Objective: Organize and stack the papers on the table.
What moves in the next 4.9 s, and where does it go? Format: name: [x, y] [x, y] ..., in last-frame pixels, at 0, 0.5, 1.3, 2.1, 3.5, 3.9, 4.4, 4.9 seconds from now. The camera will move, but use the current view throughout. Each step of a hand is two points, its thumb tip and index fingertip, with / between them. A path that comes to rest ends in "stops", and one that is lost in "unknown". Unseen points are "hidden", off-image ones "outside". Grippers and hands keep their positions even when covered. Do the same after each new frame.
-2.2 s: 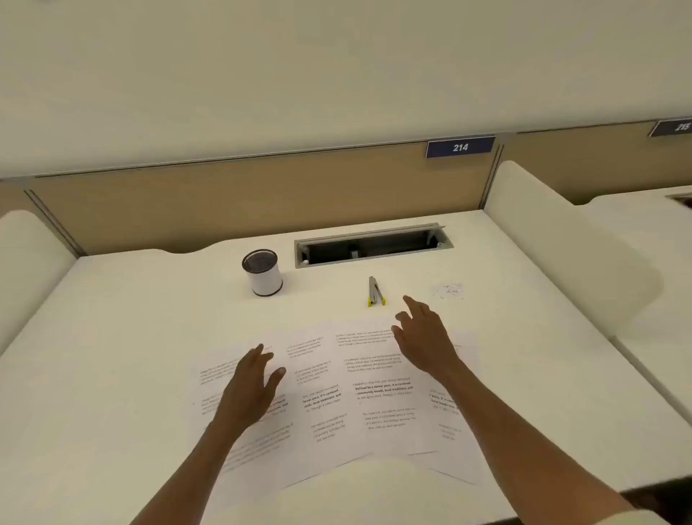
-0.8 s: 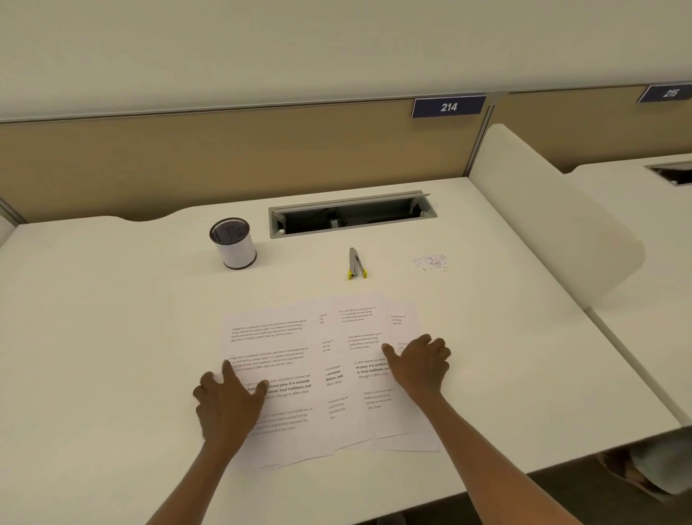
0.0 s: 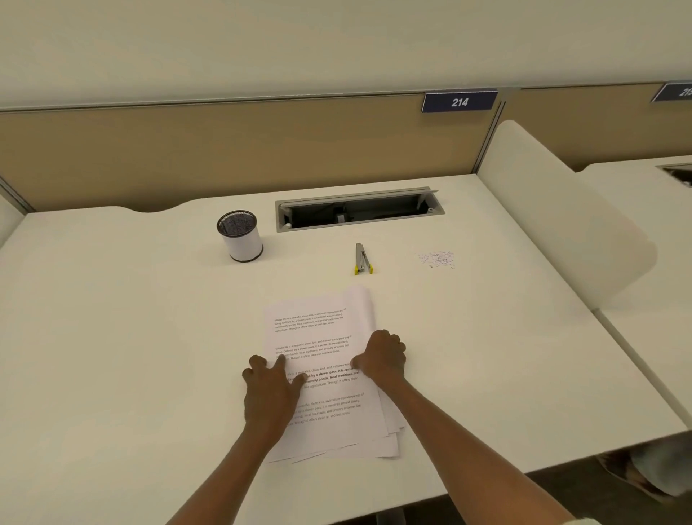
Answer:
stack of printed papers: [327, 373] [317, 345] [304, 290] [307, 293] [303, 293] [284, 252] [310, 279] [305, 311]
left hand: [304, 373]/[282, 360] [292, 351]/[240, 341] [272, 292]/[264, 285] [291, 299]/[275, 281] [282, 311]/[277, 301] [293, 290]/[279, 278] [223, 288]/[223, 293] [256, 315]/[250, 307]
right hand: [354, 363]/[378, 346] [344, 336]/[360, 318] [341, 285]/[354, 270] [334, 299]/[341, 279] [342, 313]/[346, 301] [347, 285]/[357, 272] [356, 288]/[360, 273] [355, 298]/[358, 290]

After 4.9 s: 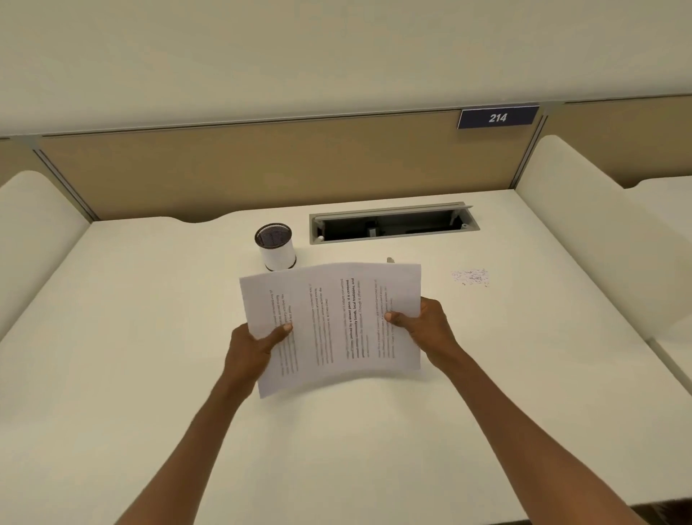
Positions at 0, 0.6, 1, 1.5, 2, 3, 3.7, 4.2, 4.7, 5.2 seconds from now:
stack of printed papers: [335, 325] [335, 318] [333, 318] [318, 310] [323, 289] [324, 311] [323, 309] [326, 316] [293, 287] [302, 288]
left hand: [288, 325]/[283, 317] [293, 340]/[279, 332] [294, 346]/[280, 335] [291, 342]/[278, 328] [314, 334]/[298, 325] [300, 312]/[293, 302] [299, 322]/[288, 312] [305, 335]/[295, 323] [297, 320]/[284, 310] [313, 316]/[297, 307]
right hand: [385, 314]/[388, 305] [384, 329]/[389, 315] [382, 336]/[385, 321] [387, 312]/[392, 302] [358, 308]/[359, 298] [360, 304]/[357, 291] [356, 317]/[354, 302] [356, 334]/[354, 320] [363, 304]/[386, 291] [349, 300]/[353, 289]

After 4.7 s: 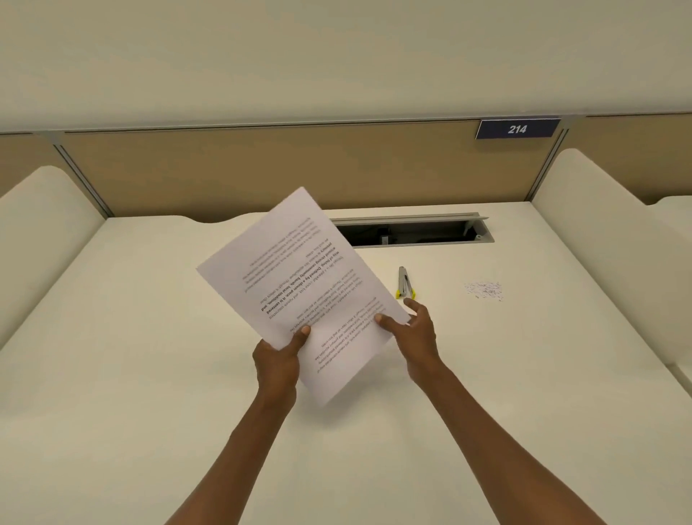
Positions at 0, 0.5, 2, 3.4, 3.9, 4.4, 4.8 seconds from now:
stack of printed papers: [306, 294] [316, 296] [335, 328] [345, 347] [354, 341] [353, 346] [343, 355]
left hand: [309, 329]/[296, 317] [325, 325]/[309, 315] [287, 357]/[280, 347] [318, 401]/[312, 389] [302, 290]/[299, 283] [329, 280]/[333, 281] [320, 291]/[323, 290]
right hand: [376, 315]/[399, 302] [362, 311]/[367, 300] [392, 344]/[392, 330] [398, 307]/[402, 310] [391, 295]/[400, 298] [384, 301]/[394, 301] [408, 276]/[398, 277]

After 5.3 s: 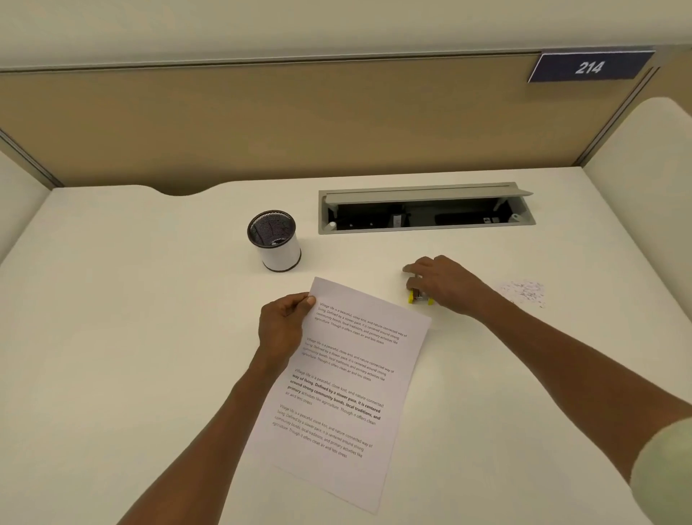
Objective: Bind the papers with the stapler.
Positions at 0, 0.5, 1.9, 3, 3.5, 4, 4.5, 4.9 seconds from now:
stack of printed papers: [339, 381] [341, 385] [347, 394] [347, 394] [343, 393] [335, 386] [327, 385] [326, 383]
small gray and yellow stapler: [416, 292] [407, 271] [358, 305] [353, 303] [354, 301] [395, 261] [415, 272] [412, 268]
left hand: [310, 298]/[315, 297] [311, 301]/[318, 300] [330, 310]/[331, 304] [328, 308]/[331, 301] [328, 309]/[331, 302] [302, 309]/[309, 305] [291, 311]/[298, 309] [290, 312]/[297, 310]
right hand: [434, 288]/[419, 289] [402, 279]/[410, 269] [343, 323]/[342, 294] [335, 319]/[333, 297] [337, 320]/[336, 295] [388, 275]/[385, 259] [408, 281]/[424, 281] [398, 268]/[418, 270]

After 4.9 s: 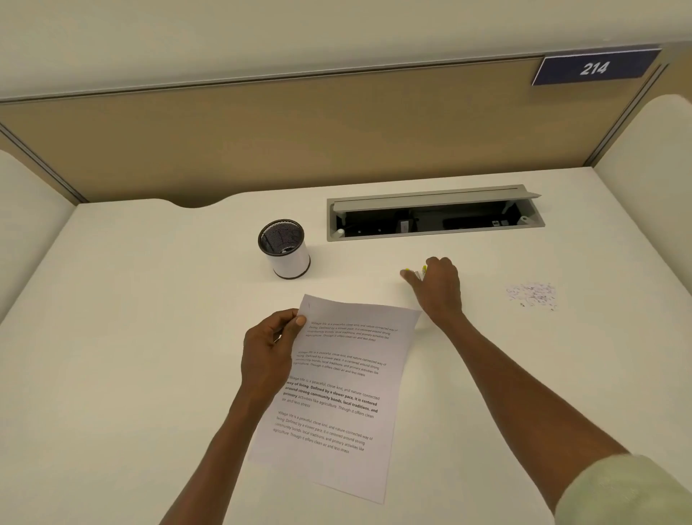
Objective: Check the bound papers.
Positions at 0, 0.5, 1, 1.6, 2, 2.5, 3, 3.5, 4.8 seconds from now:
stack of printed papers: [335, 388] [344, 372] [363, 375] [376, 379] [381, 377] [387, 379] [395, 389] [391, 403] [381, 426]
left hand: [299, 318]/[306, 316] [278, 316]/[287, 312] [258, 283]/[258, 275] [262, 305]/[266, 299] [260, 309]/[269, 294] [268, 314]/[268, 307] [272, 317]/[269, 310] [254, 314]/[262, 316] [253, 338]/[291, 351]
right hand: [406, 273]/[425, 275] [381, 316]/[379, 303] [390, 291]/[389, 276] [404, 291]/[403, 277] [407, 286]/[407, 271] [411, 288]/[408, 272] [410, 292]/[407, 277] [424, 303]/[422, 287] [446, 331]/[469, 273]

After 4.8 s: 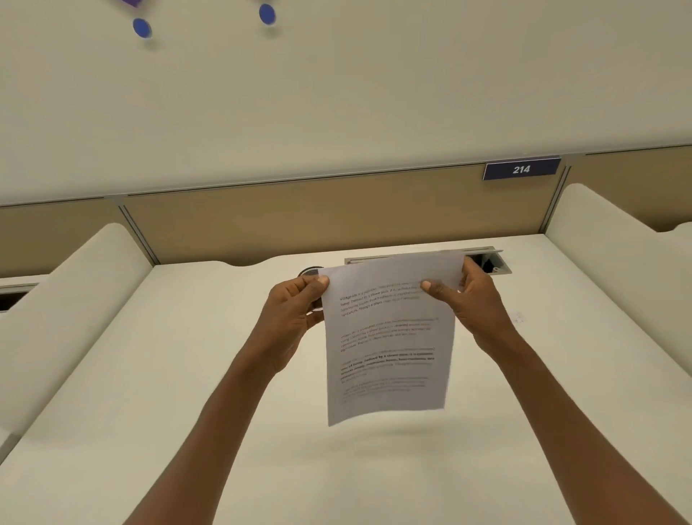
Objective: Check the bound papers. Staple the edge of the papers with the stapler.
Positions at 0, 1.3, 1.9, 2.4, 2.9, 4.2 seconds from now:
stack of printed papers: [390, 341] [364, 316] [353, 306] [357, 338] [358, 391] [368, 406]
left hand: [323, 279]/[341, 290] [312, 270]/[314, 267] [307, 270]/[308, 265] [322, 339]/[322, 332] [326, 390]/[326, 387] [398, 373]/[388, 348]
right hand: [423, 283]/[435, 261] [406, 250]/[400, 242] [400, 256]/[392, 249] [401, 290]/[394, 285] [398, 345]/[397, 348] [429, 323]/[416, 321]

